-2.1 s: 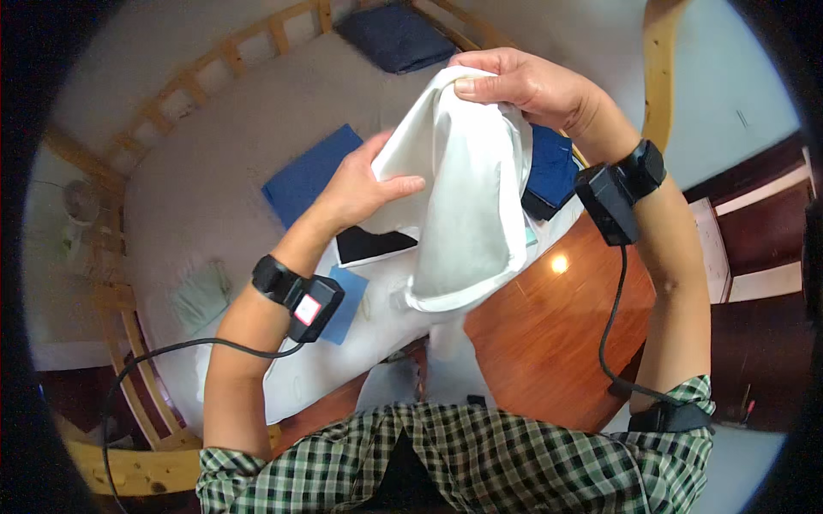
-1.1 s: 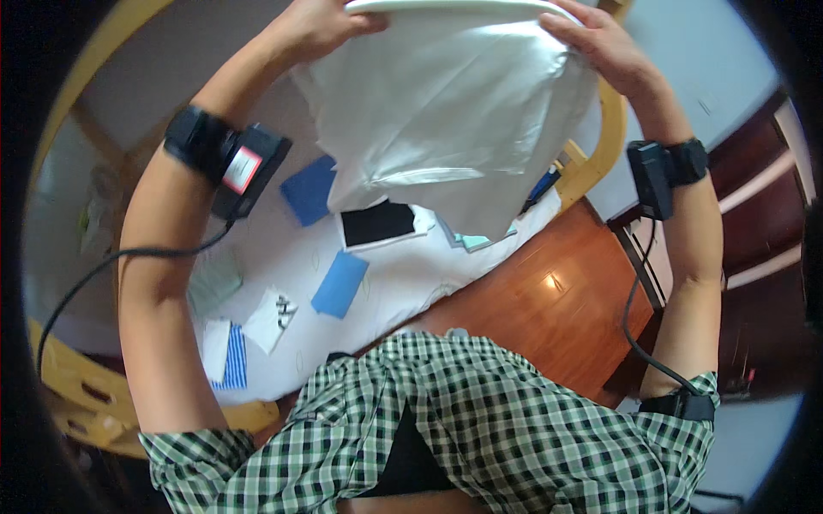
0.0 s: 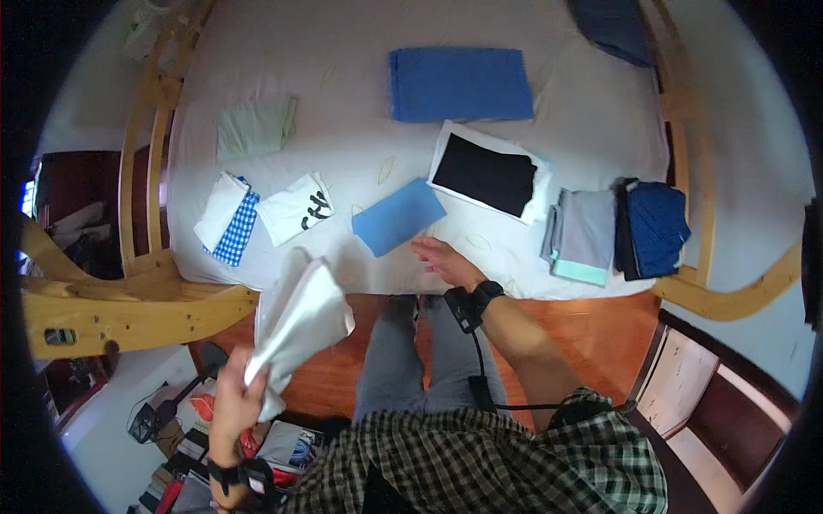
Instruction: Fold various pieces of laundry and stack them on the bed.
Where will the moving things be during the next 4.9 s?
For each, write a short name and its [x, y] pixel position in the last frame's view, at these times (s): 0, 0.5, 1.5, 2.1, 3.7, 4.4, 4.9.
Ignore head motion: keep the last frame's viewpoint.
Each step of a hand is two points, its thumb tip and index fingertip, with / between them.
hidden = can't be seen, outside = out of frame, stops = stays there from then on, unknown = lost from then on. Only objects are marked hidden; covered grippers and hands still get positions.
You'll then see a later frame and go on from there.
white satin garment: [298, 324] [304, 346] [330, 199] [355, 207] [355, 207] [411, 251] [381, 273]
small folded light blue cloth: [399, 216] [404, 228] [465, 169] [454, 166] [646, 206] stops
folded black and white clothes stack: [486, 173] [486, 173] [486, 173] [511, 180] [667, 188] stops
left hand: [263, 365]/[262, 355] [257, 404]/[257, 403] [332, 256]/[326, 230] [437, 165]/[428, 166] [594, 229]/[586, 218] [371, 241]/[357, 241] [379, 245]/[383, 238]
right hand: [412, 244]/[410, 241] [414, 234]/[414, 228] [492, 203]/[484, 218] [496, 182]/[492, 182] [658, 231]/[664, 227] [439, 260]/[450, 241] [485, 275]/[489, 267]

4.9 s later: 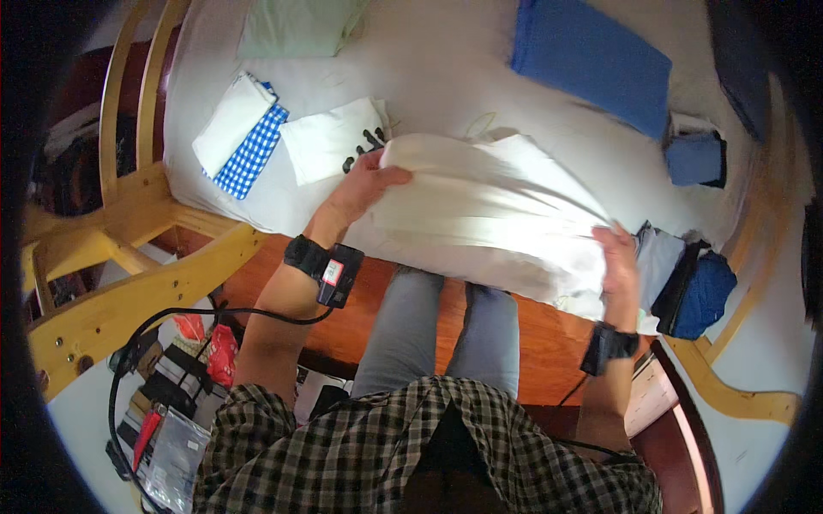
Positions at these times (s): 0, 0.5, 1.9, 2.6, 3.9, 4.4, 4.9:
white satin garment: [489, 212] [730, 229] hidden hidden outside hidden outside
left hand: [405, 173]/[409, 161] [457, 175]/[451, 152] [624, 391]/[653, 346] unknown
right hand: [593, 227]/[592, 215] [638, 261]/[655, 247] [641, 384]/[641, 356] unknown

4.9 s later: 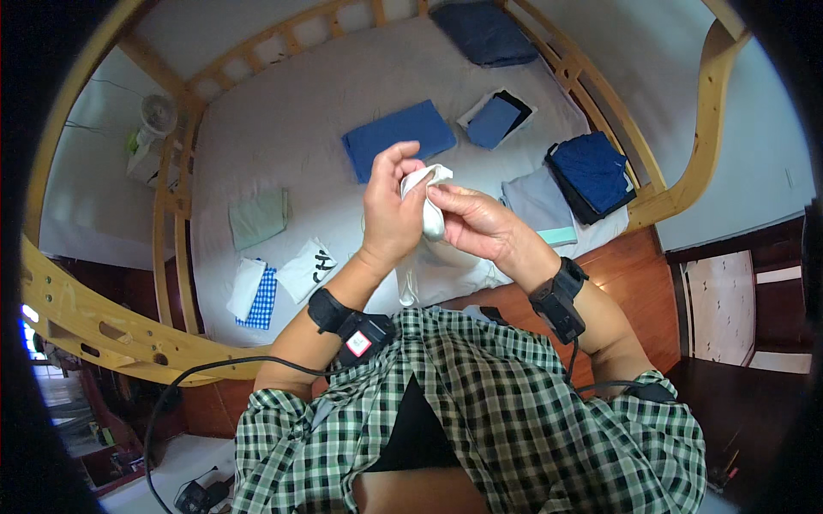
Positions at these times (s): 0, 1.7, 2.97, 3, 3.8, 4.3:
white satin garment: [431, 231] [291, 96] [516, 155] [524, 158] [545, 164] [533, 161]
right hand: [432, 183]/[416, 181] outside [539, 102]/[543, 107] [547, 105]/[552, 111] [569, 135]/[571, 136] [555, 132]/[551, 135]

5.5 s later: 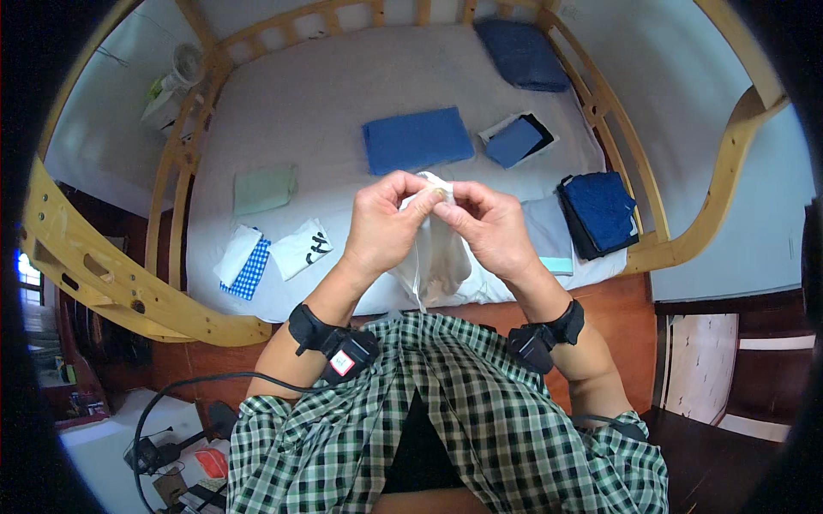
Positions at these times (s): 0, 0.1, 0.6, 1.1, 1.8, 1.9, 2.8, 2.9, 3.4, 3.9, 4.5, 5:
white satin garment: [435, 257] [429, 256] [387, 299] [417, 307] [321, 310] [318, 312] [287, 287] [281, 284] [279, 285] [290, 276] [291, 291] [293, 276]
left hand: [436, 193]/[436, 192] [434, 194]/[433, 191] [315, 330]/[311, 309] outside [296, 250]/[281, 222] [304, 259]/[292, 237] [294, 289]/[278, 283] [300, 297]/[285, 288] [333, 321]/[319, 315] [337, 304]/[329, 288] [287, 286]/[278, 277] [319, 312]/[317, 297]
right hand: [439, 207]/[435, 195] [439, 204]/[437, 195] [477, 197]/[471, 195] [412, 213]/[408, 211] [313, 235]/[316, 231] [305, 243]/[305, 238] [266, 208]/[267, 207] [256, 194]/[254, 192] [281, 138]/[276, 139] [251, 150]/[247, 148] [262, 203]/[256, 205] [249, 164]/[247, 162]

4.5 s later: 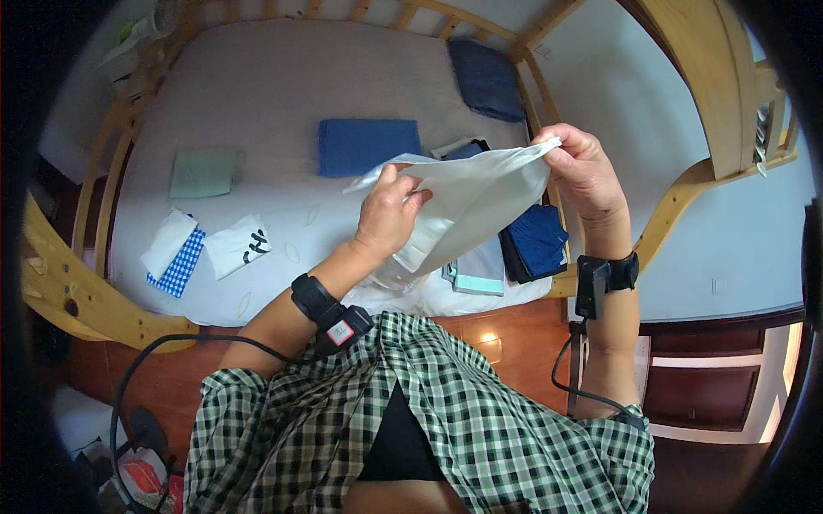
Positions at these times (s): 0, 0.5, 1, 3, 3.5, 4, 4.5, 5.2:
white satin garment: [457, 206] [480, 199] [480, 186] [502, 175] [554, 196] [493, 189] [408, 238] [404, 255]
left hand: [425, 193]/[424, 180] [440, 237]/[433, 222] [432, 207]/[419, 206] unknown
right hand: [547, 147]/[534, 139] [581, 128]/[567, 118] [585, 122]/[573, 111] [718, 145]/[703, 127] [688, 180]/[675, 135] [658, 150]/[643, 135] [635, 153]/[621, 131] [532, 135]/[533, 123]

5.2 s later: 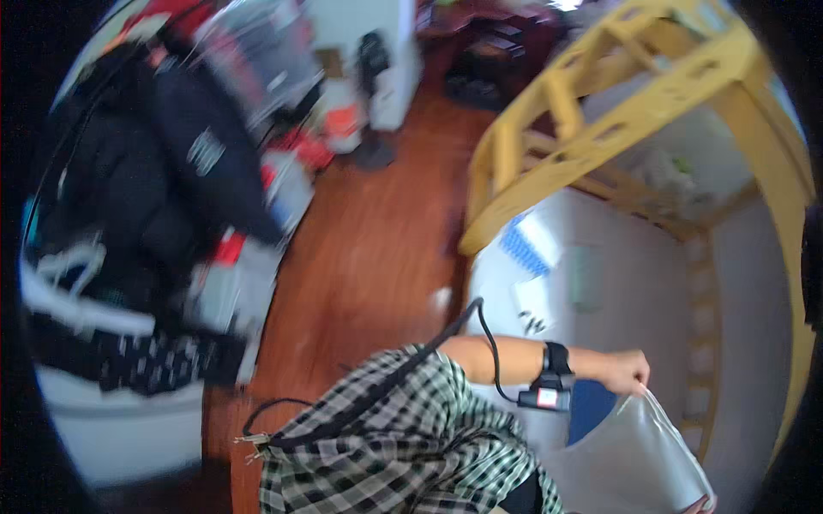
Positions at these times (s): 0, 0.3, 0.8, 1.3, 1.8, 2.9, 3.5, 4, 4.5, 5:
white satin garment: [630, 463] [566, 477] [558, 466] [566, 479] [563, 475] [505, 438] [461, 371] [482, 400] [521, 404] [542, 406]
left hand: [639, 383]/[640, 377] [313, 384]/[299, 379] [237, 440]/[223, 417] [233, 423]/[222, 411] [229, 401]/[228, 402] [229, 342]/[224, 330] [231, 262]/[226, 263] [258, 264]/[256, 264] [325, 293]/[325, 294] outside
right hand: [710, 494]/[712, 491] [663, 474]/[666, 461] [664, 471]/[670, 450] [668, 464]/[668, 446] [659, 461]/[659, 447] [599, 458]/[616, 436] [536, 393]/[550, 413] [552, 422]/[571, 428] [628, 395]/[624, 391] [638, 386]/[634, 379]

